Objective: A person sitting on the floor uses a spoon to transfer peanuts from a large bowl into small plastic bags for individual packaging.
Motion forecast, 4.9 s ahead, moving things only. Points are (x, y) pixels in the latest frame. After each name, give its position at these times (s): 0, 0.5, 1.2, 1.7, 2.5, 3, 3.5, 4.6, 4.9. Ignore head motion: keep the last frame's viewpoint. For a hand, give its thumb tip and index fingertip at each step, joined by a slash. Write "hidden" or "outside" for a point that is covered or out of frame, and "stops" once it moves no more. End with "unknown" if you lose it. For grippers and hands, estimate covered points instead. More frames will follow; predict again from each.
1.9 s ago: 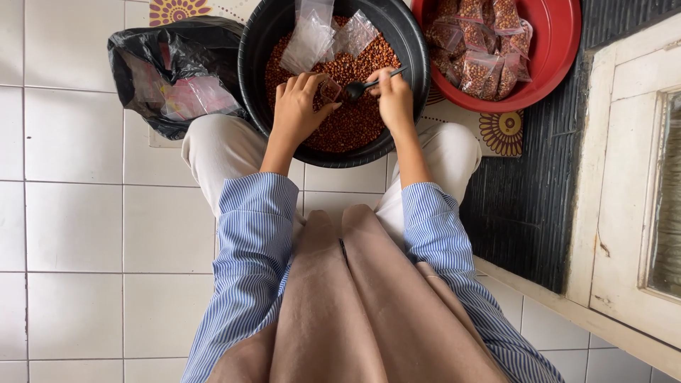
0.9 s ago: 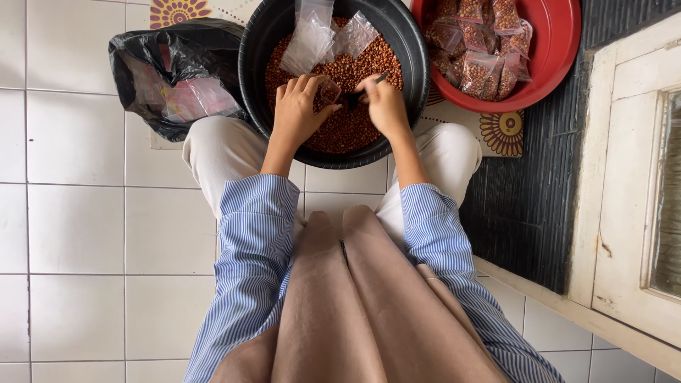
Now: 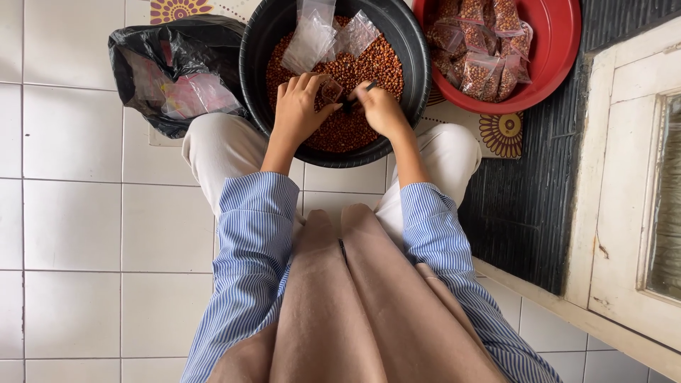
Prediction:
black plastic spoon: (359, 97) (382, 71) (359, 93) (363, 83) (388, 70) (397, 66) (391, 72) (386, 72) (366, 84)
right hand: (359, 87)/(350, 100) (402, 65)/(383, 71) (364, 81)/(354, 95) (380, 81)/(363, 84) (405, 65)/(387, 71) (404, 68)/(390, 64) (409, 65)/(391, 72) (406, 64)/(387, 70) (381, 88)/(364, 87)

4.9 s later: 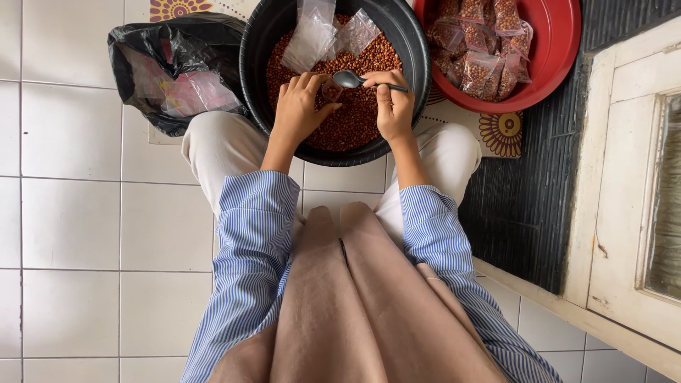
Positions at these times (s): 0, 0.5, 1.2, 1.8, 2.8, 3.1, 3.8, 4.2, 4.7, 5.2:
black plastic spoon: (367, 82) (377, 82) (380, 78) (394, 71) (388, 71) (368, 82) (391, 70) (380, 74) (384, 78) (375, 76)
right hand: (383, 86)/(365, 85) (389, 72)/(374, 82) (394, 81)/(377, 79) (415, 64)/(396, 71) (408, 62)/(390, 71) (382, 88)/(366, 87) (409, 63)/(390, 70) (394, 81)/(376, 78) (398, 68)/(381, 78) (392, 79)/(373, 80)

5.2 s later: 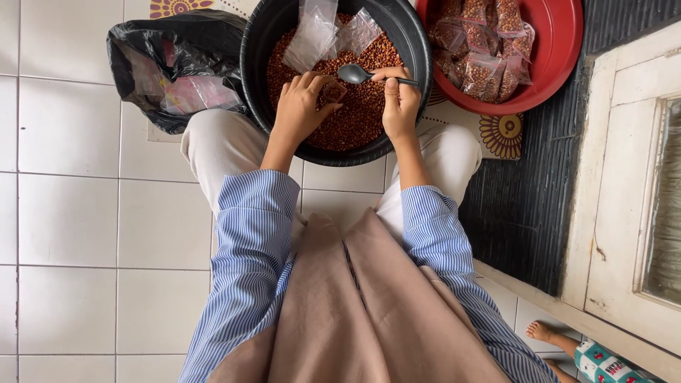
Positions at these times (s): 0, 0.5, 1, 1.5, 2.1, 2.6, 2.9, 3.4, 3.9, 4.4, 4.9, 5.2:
black plastic spoon: (376, 77) (378, 83) (372, 77) (377, 81) (381, 74) (393, 75) (385, 71) (375, 87) (385, 72) (375, 86) (377, 77) (386, 68)
right hand: (393, 79)/(374, 80) (388, 75)/(374, 84) (388, 82)/(369, 81) (387, 73)/(372, 82) (396, 82)/(376, 77) (410, 68)/(391, 72) (407, 70)/(388, 72) (381, 78)/(367, 87) (406, 69)/(389, 72) (373, 83)/(362, 91) (395, 75)/(376, 79) (396, 72)/(381, 68)

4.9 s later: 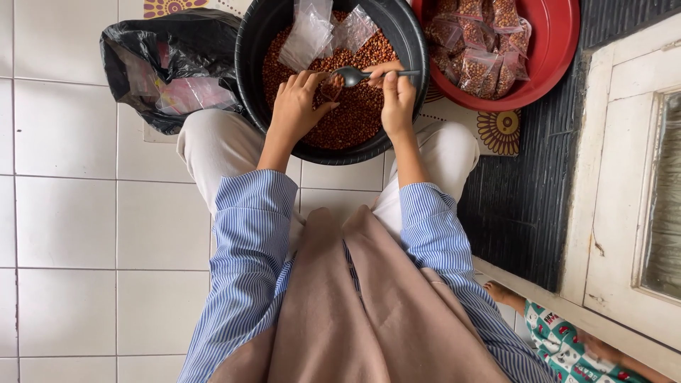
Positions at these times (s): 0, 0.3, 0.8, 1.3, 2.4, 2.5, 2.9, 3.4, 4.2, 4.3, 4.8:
black plastic spoon: (373, 74) (382, 65) (386, 67) hidden (345, 124) stops
small clear zip bag: (330, 88) (329, 89) (328, 89) (329, 88) (335, 91) (334, 94) (337, 97) stops
left hand: (335, 102)/(325, 74) (336, 102)/(326, 73) (336, 102)/(326, 75) (330, 88)/(326, 80) (337, 96)/(336, 83) (338, 98)/(338, 87) (334, 101)/(330, 95) stops
right hand: (391, 72)/(372, 76) (392, 68)/(377, 65) (406, 64)/(386, 68) (378, 75)/(367, 78) (333, 104)/(334, 90) (335, 104)/(334, 93) (341, 102)/(340, 98) stops

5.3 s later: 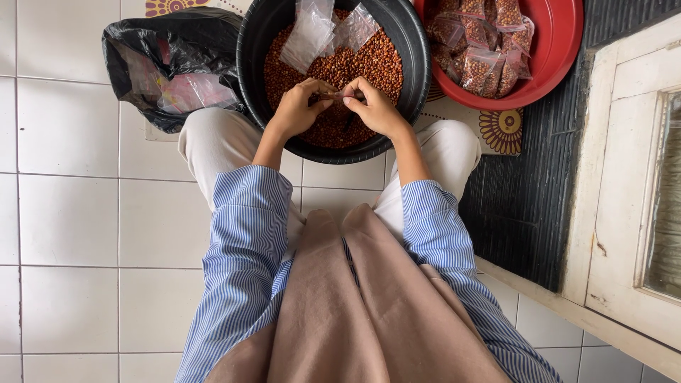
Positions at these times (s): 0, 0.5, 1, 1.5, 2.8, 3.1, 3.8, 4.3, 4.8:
black plastic spoon: (346, 121) (346, 121) (346, 121) (346, 121) (346, 121) (346, 121) (346, 121) (346, 121) (365, 98)
small clear zip bag: (337, 98) (336, 97) (337, 97) (336, 100) (553, 1) outside (530, 15) stops
small clear zip bag: (359, 27) (359, 27) (359, 27) (359, 27) (359, 27) (359, 27) outside (359, 27) (337, 38)
left hand: (331, 102)/(333, 95) (335, 101)/(333, 97) (333, 98)/(332, 97) (330, 92)/(323, 96) (505, 13)/(516, 8) (486, 30)/(498, 24) (343, 28)/(344, 12) (366, 51)/outside (351, 42)/outside
right hand: (346, 99)/(346, 95) (340, 101)/(341, 98) (341, 100)/(341, 98) (342, 95)/(345, 94) (560, 10)/(558, 8) (532, 34)/(532, 21) outside (371, 26)/(377, 24) (372, 68)/(369, 71)

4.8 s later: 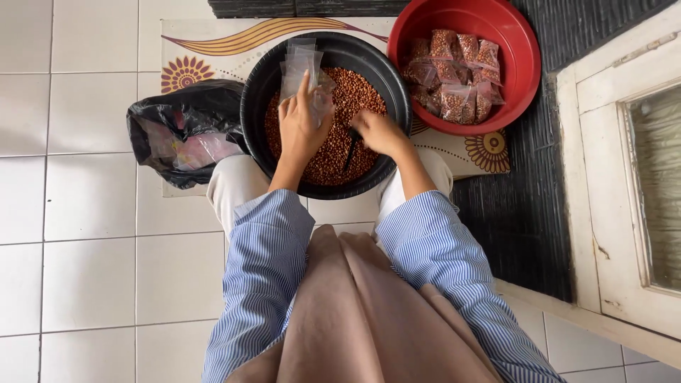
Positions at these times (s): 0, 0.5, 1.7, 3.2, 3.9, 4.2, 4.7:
black plastic spoon: (351, 148) (368, 105) (369, 94) (381, 98) (376, 100) (352, 114) (375, 96)
small clear zip bag: (320, 102) (305, 124) (315, 115) (322, 128) (334, 124) stops
left hand: (333, 104)/(308, 73) (283, 108)/(275, 94) (326, 114)/(310, 99) (319, 118)/(333, 119) (338, 127)/(340, 110) (344, 132)/(325, 103) (342, 130)/(323, 102)
right hand: (354, 123)/(352, 125) (361, 95)/(365, 94) (380, 83)/(371, 88) (393, 84)/(381, 94) (380, 92)/(379, 91) (351, 122)/(351, 122) (386, 90)/(376, 95)

